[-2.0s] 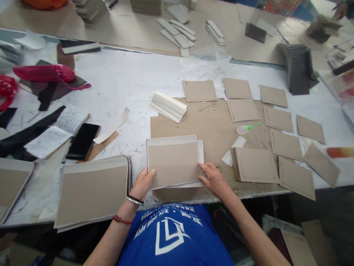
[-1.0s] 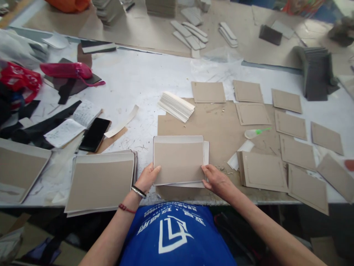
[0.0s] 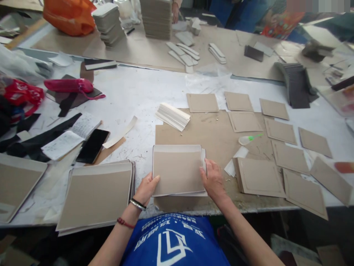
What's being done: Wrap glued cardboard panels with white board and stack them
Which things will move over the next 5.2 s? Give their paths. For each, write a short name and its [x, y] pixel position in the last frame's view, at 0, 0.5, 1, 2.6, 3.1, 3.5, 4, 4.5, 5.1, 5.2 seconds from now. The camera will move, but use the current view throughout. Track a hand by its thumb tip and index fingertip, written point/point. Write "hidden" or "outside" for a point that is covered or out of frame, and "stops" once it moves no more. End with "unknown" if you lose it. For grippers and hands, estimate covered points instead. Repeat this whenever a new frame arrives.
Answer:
cardboard panel on white backing board: [178, 171] [175, 174] [176, 174] [106, 190] stops
glued brown cardboard panel: [261, 177] [261, 177] [261, 177] [261, 177] [261, 177] [255, 176] [253, 176] [254, 177] [263, 179] [265, 180]
left hand: [162, 176]/[163, 171] [159, 176]/[157, 171] [177, 171]/[170, 156] unknown
right hand: [200, 169]/[202, 160] [179, 172]/[180, 156] [180, 170]/[181, 155] [214, 171]/[216, 177] [245, 185]/[249, 185] [285, 188]/[283, 184] [285, 191]/[278, 183] [291, 193]/[280, 183] [300, 193]/[294, 192] [306, 194]/[302, 195]

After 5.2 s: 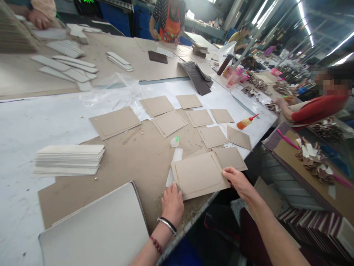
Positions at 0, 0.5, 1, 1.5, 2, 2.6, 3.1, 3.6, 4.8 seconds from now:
glued brown cardboard panel: [200, 174] [187, 189] [117, 221] [95, 233] [92, 246] [87, 248] [102, 242] [105, 238] [106, 239]
left hand: [179, 192]/[175, 184] [153, 216]/[158, 203] outside outside outside outside outside outside outside
right hand: [223, 173]/[223, 174] [213, 189]/[212, 186] outside outside outside [125, 247]/[135, 241] [135, 244]/[143, 243] [140, 239]/[146, 241] [141, 237]/[146, 241]

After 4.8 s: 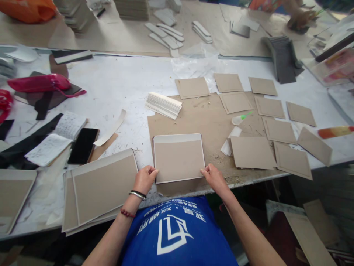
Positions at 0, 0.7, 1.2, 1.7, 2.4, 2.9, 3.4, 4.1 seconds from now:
left hand: [158, 170]/[155, 175] [157, 170]/[156, 175] [155, 171]/[162, 162] [157, 174]/[172, 168] [168, 182]/[171, 167] stops

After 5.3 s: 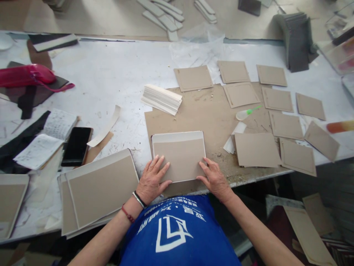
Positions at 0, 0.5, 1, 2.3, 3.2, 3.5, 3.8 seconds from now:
left hand: [168, 180]/[170, 165] [168, 180]/[170, 165] [162, 182]/[160, 165] stops
right hand: [199, 176]/[199, 163] [199, 176]/[199, 164] [207, 173]/[207, 161] [206, 176]/[201, 166] [207, 174]/[201, 166] [186, 168]/[183, 155] [173, 168]/[172, 151]

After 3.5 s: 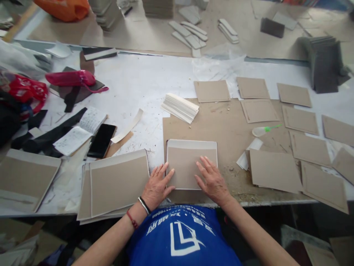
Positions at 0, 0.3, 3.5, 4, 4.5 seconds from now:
glued brown cardboard panel: [191, 168] [191, 169] hidden hidden [119, 182]
glued brown cardboard panel: [324, 187] [324, 187] hidden outside [294, 178]
right hand: [198, 176]/[196, 163] [185, 174]/[186, 157] unknown

